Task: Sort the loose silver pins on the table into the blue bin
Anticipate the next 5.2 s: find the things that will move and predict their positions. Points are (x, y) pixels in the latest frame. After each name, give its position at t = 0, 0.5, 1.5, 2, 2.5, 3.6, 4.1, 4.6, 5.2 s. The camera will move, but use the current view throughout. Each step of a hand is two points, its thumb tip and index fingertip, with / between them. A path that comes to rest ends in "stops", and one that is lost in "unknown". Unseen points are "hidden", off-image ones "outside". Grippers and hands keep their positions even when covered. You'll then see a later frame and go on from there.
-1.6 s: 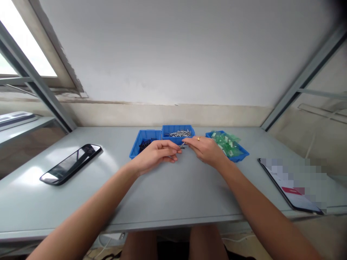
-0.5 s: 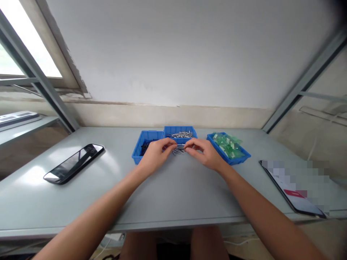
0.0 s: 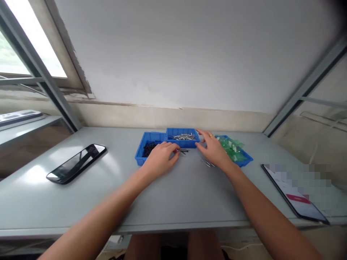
silver pin: (207, 162) (206, 158) (186, 149) (185, 149) (184, 150) (184, 150) (182, 150) (185, 137) (181, 149)
left hand: (178, 153)/(181, 152) (179, 156)/(181, 156) (181, 153)/(181, 153) (180, 149)/(181, 150) (180, 149)/(181, 151) (180, 151)/(182, 151) (179, 151)/(181, 151) (178, 144)/(178, 143) (175, 152)/(174, 152)
right hand: (197, 144)/(195, 132) (207, 159)/(204, 160) (190, 148)/(189, 147) (188, 150)/(185, 152) (187, 152)/(185, 155) (187, 154)/(183, 156) (186, 155)/(183, 156) (183, 146)/(181, 147) (185, 151)/(183, 153)

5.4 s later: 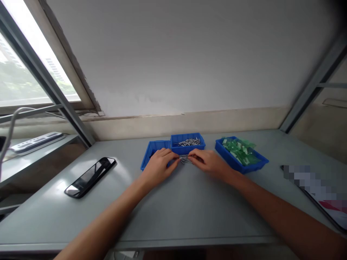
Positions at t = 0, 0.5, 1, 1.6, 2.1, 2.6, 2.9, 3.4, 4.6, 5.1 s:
silver pin: (183, 156) (184, 156) (184, 157) (184, 159) (185, 156) (184, 160) (183, 161) (184, 154) (185, 155) (184, 164)
left hand: (179, 160)/(179, 161) (179, 159)/(179, 159) (179, 161)/(180, 160) (180, 162)/(183, 160) (181, 161)/(182, 161) (182, 163)/(184, 162) (182, 164)/(184, 162) (178, 157)/(178, 157) (179, 159)/(180, 160) (182, 165)/(182, 167)
right hand: (190, 159)/(189, 161) (191, 159)/(189, 159) (191, 160)/(188, 161) (190, 163)/(187, 165) (190, 164)/(188, 159) (190, 163)/(188, 163) (189, 164)/(187, 163) (192, 159)/(189, 159) (192, 160)/(189, 161) (190, 168)/(184, 167)

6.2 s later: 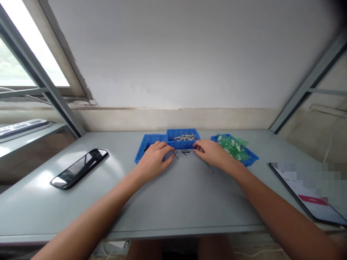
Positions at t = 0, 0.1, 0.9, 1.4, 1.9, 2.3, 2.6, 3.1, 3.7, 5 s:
blue plastic bin: (236, 152) (236, 152) (236, 152) (236, 152) (236, 152) (236, 152) (236, 152) (236, 152) (224, 155) (227, 140)
pile of green plastic packets: (235, 147) (235, 147) (235, 147) (235, 147) (235, 147) (235, 147) (235, 147) (235, 147) (223, 151) (205, 172)
silver pin: hidden hidden (192, 150) (181, 150) (183, 150) (182, 150) (181, 151) (175, 151) (169, 145) (175, 151)
left hand: (173, 156)/(175, 152) (174, 156)/(175, 152) (176, 158)/(178, 156) (176, 156)/(177, 156) (176, 154)/(176, 154) (175, 154)/(175, 155) (175, 154)/(175, 154) (174, 153)/(176, 153) (167, 148)/(169, 149) (171, 153)/(173, 152)
right hand: (196, 150)/(194, 149) (198, 156)/(200, 157) (196, 152)/(191, 152) (187, 151)/(185, 151) (194, 156)/(190, 153) (193, 151)/(189, 149) (189, 155)/(187, 155) (247, 134)/(244, 134) (238, 148)/(237, 145) (236, 141)/(238, 142)

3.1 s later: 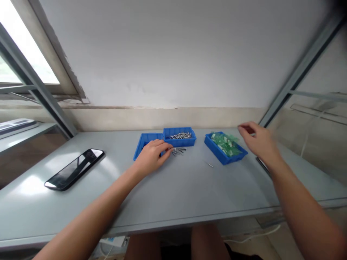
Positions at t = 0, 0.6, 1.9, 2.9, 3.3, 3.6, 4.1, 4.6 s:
blue plastic bin: (226, 149) (219, 150) (222, 136) (217, 138) stops
pile of green plastic packets: (225, 144) (217, 148) (201, 167) stops
silver pin: (173, 148) (167, 143) (173, 149) (177, 141) (178, 145) (178, 147) stops
left hand: (172, 151)/(174, 151) (165, 146)/(167, 147) (170, 150)/(171, 150) (169, 146)/(172, 145) (173, 148)/(175, 148) (173, 148)/(175, 148) (177, 156)/(177, 158) (174, 150)/(176, 150)
right hand: (238, 132)/(236, 131) (231, 144)/(229, 142) (229, 138)/(230, 139) (190, 140)/(186, 138) (184, 150)/(182, 150) (184, 151)/(181, 152) stops

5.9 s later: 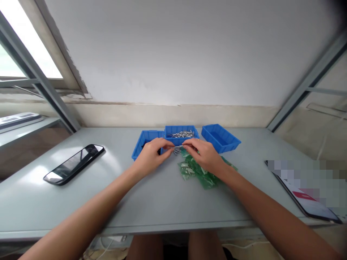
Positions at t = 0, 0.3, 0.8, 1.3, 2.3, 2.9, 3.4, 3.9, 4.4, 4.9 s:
small green packet of white parts: hidden hidden hidden hidden hidden hidden hidden (187, 151) (182, 142) (180, 144)
left hand: (172, 150)/(174, 149) (172, 147)/(173, 148) (174, 152)/(176, 152) (174, 150)/(175, 151) (172, 148)/(173, 149) (171, 148)/(172, 143) (171, 151)/(173, 149) (171, 152)/(174, 150) (174, 150)/(174, 143) (171, 145)/(170, 143)
right hand: (186, 147)/(182, 147) (184, 149)/(182, 147) (186, 149)/(181, 147) (181, 156)/(178, 156) (185, 149)/(183, 150) (186, 152)/(185, 153) (192, 143)/(189, 139) (188, 154)/(189, 154) (189, 140)/(186, 143) (189, 139)/(183, 142)

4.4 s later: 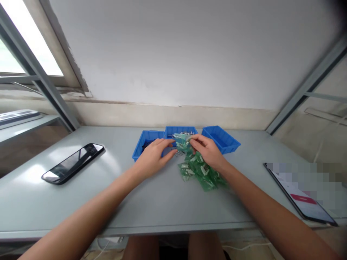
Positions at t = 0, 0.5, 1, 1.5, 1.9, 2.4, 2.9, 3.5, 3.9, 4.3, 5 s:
left hand: (176, 151)/(176, 144) (173, 146)/(172, 143) (175, 147)/(173, 145) (175, 148)/(173, 146) (174, 147)/(173, 146) (172, 144)/(174, 144) (174, 146)/(173, 134) (174, 144)/(174, 135) (176, 150)/(182, 142) (175, 147)/(176, 138) (173, 144)/(173, 144)
right hand: (191, 141)/(188, 144) (191, 140)/(185, 143) (189, 143)/(187, 144) (189, 143)/(187, 146) (188, 144)/(187, 145) (188, 146)/(186, 145) (187, 150)/(185, 148) (189, 144)/(187, 140) (187, 149)/(178, 144) (185, 150)/(182, 144) (189, 141)/(185, 143)

